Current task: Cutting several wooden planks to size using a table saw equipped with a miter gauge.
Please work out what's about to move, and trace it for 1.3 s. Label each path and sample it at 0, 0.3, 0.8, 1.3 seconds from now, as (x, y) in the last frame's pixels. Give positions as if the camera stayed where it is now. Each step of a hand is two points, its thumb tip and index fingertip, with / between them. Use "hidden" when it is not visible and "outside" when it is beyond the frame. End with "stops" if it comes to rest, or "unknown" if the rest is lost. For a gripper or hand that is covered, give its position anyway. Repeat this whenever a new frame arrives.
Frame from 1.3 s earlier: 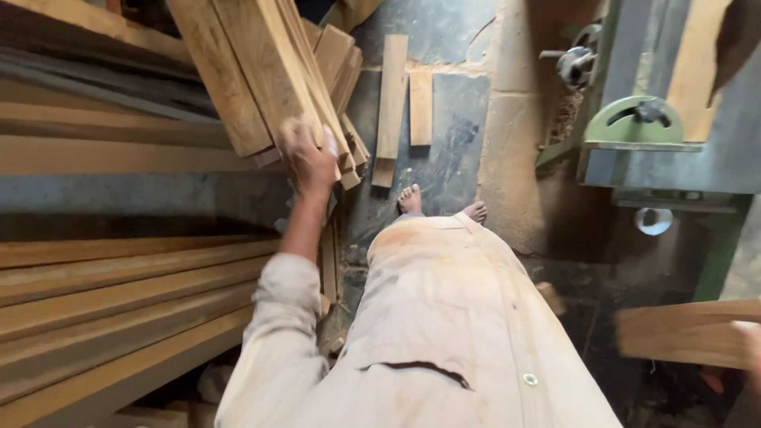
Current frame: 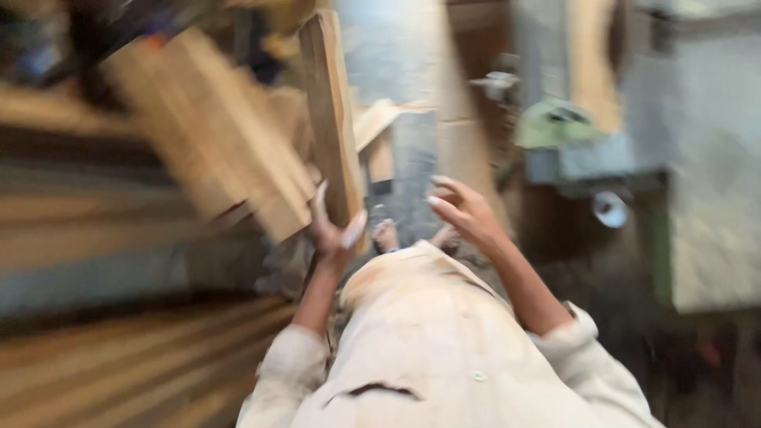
long wide wooden plank: (332, 125) (523, 200) (552, 182) (546, 166)
left hand: (360, 213)/(323, 183) (428, 244)/(443, 204) (466, 220)/(494, 174) (521, 152)/(495, 145)
right hand: (438, 203)/(437, 183) (532, 215)/(517, 214) (546, 180)/(562, 154) (545, 149)/(558, 126)

